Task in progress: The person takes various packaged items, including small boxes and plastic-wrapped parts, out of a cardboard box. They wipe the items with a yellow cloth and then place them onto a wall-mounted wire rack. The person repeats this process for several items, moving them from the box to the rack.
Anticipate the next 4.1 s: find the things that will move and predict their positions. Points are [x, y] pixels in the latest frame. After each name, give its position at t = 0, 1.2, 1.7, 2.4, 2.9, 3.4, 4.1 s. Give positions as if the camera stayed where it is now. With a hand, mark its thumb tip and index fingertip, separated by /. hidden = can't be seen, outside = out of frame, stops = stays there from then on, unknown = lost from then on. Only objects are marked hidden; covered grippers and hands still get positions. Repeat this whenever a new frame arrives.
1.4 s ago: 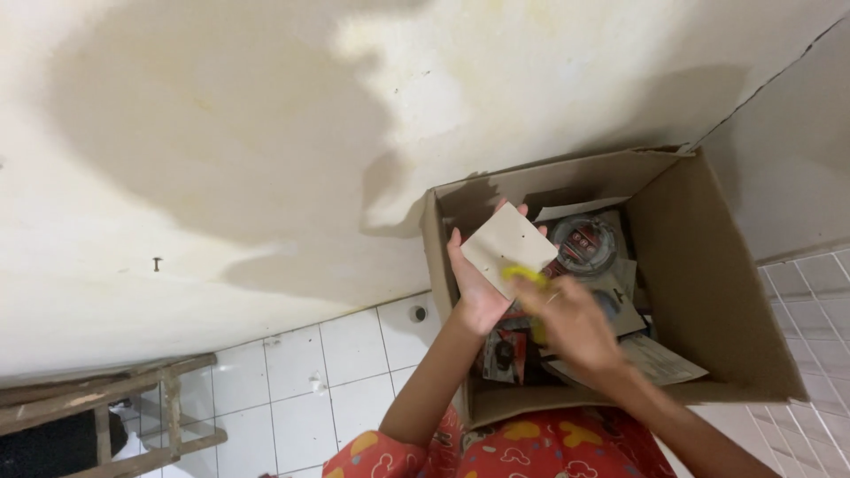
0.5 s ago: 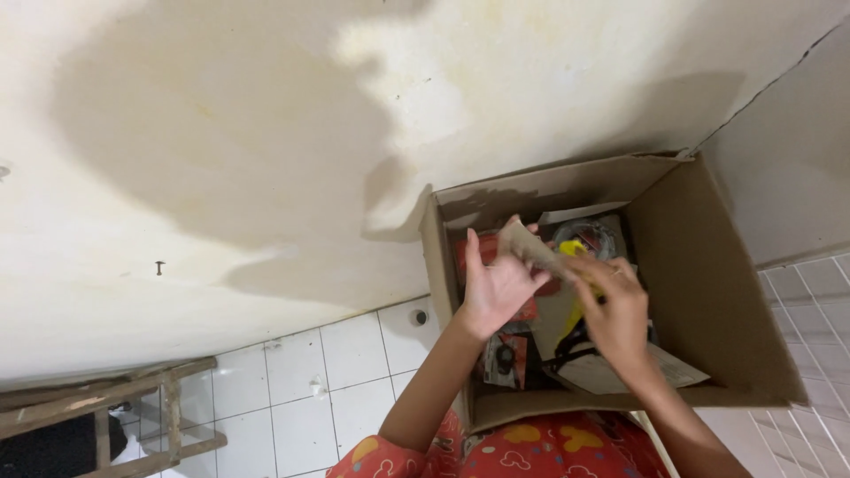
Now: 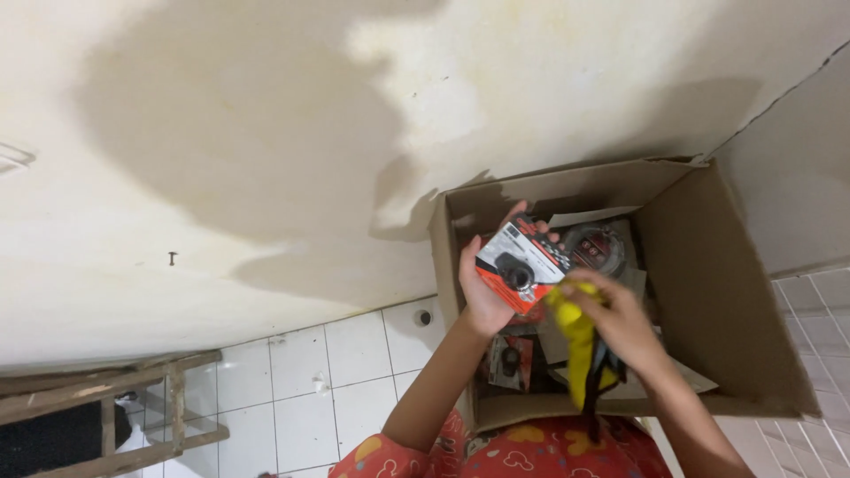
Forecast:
small carded black seal pack: [521, 266] [536, 278] [629, 333] outside outside outside outside
yellow cloth: [582, 339] [575, 314] [588, 358] stops
left hand: [479, 237]/[524, 204] [511, 255]/[546, 218] unknown
right hand: [569, 292]/[569, 275] [596, 315]/[586, 306] [649, 359]/[637, 356] outside outside outside outside

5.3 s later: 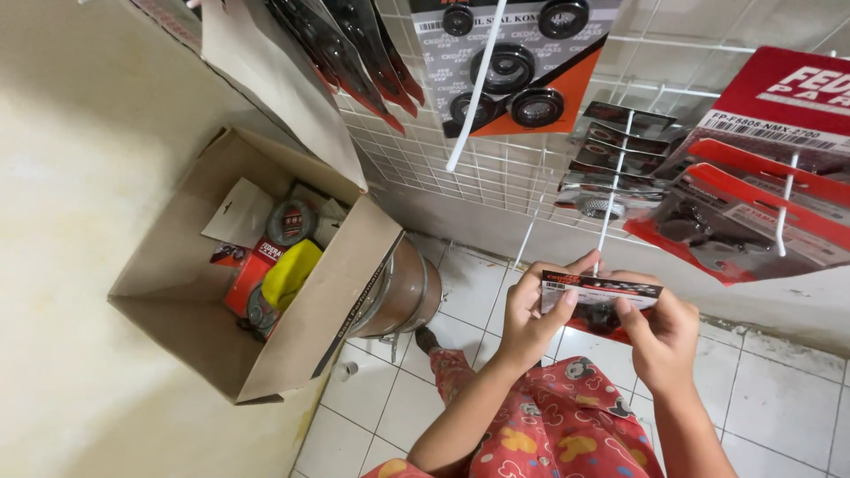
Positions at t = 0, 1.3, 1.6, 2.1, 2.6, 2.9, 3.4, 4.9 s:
small carded black seal pack: [599, 303] [595, 299] [605, 296] [617, 243] [599, 216] hidden hidden hidden
yellow cloth: [290, 274] [290, 274] [290, 274] [290, 274] [290, 274] [290, 274] [290, 274] [264, 262]
left hand: [576, 299]/[570, 286] [594, 282]/[578, 288] [595, 282]/[575, 286] [607, 229]/[594, 215] [528, 245]/[514, 225] [402, 307]/[402, 300] [186, 382]/[203, 375] [147, 282]/[150, 281]
right hand: [621, 303]/[612, 283] [606, 289]/[599, 281] [627, 286]/[622, 281] [653, 253]/[661, 242] [669, 287]/[687, 292] [505, 298]/[506, 292] [262, 295]/[251, 289] [295, 249]/[266, 226]

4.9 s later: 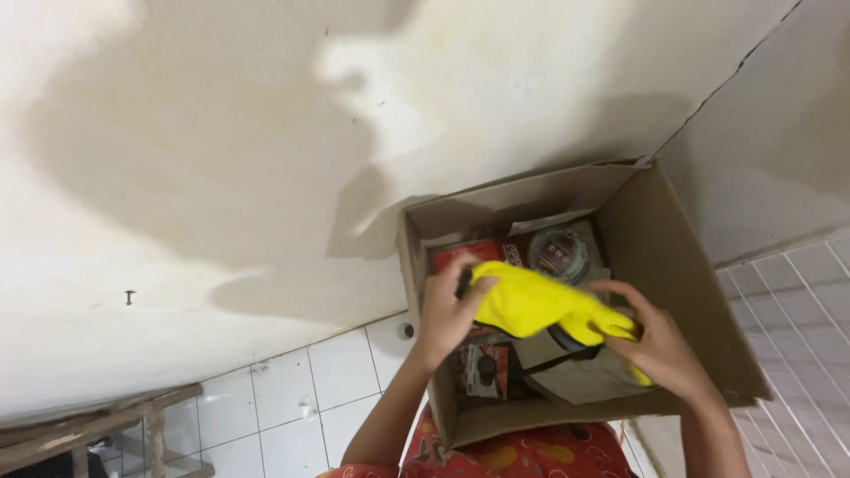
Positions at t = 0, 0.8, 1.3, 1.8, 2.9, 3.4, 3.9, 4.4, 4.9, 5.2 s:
yellow cloth: [547, 305] [561, 282] [551, 311] [547, 335] [541, 350] [528, 354] [678, 279] [668, 279] [655, 302] [678, 298]
left hand: [497, 281]/[490, 272] [403, 231]/[404, 235] [531, 318]/[527, 306] [510, 306]/[517, 294] [489, 301]/[511, 304] [517, 304]/[508, 286] [462, 284]/[462, 268] [489, 271]/[490, 260] [526, 280]/[531, 283] [518, 303]/[525, 307]
right hand: [608, 347]/[594, 290] [713, 291]/[710, 283] [572, 309]/[561, 297] [575, 318]/[590, 268] [562, 339]/[549, 311] [534, 333]/[523, 340] [692, 270]/[708, 256] [682, 270]/[699, 256] [686, 282]/[685, 271] [712, 278]/[702, 270]

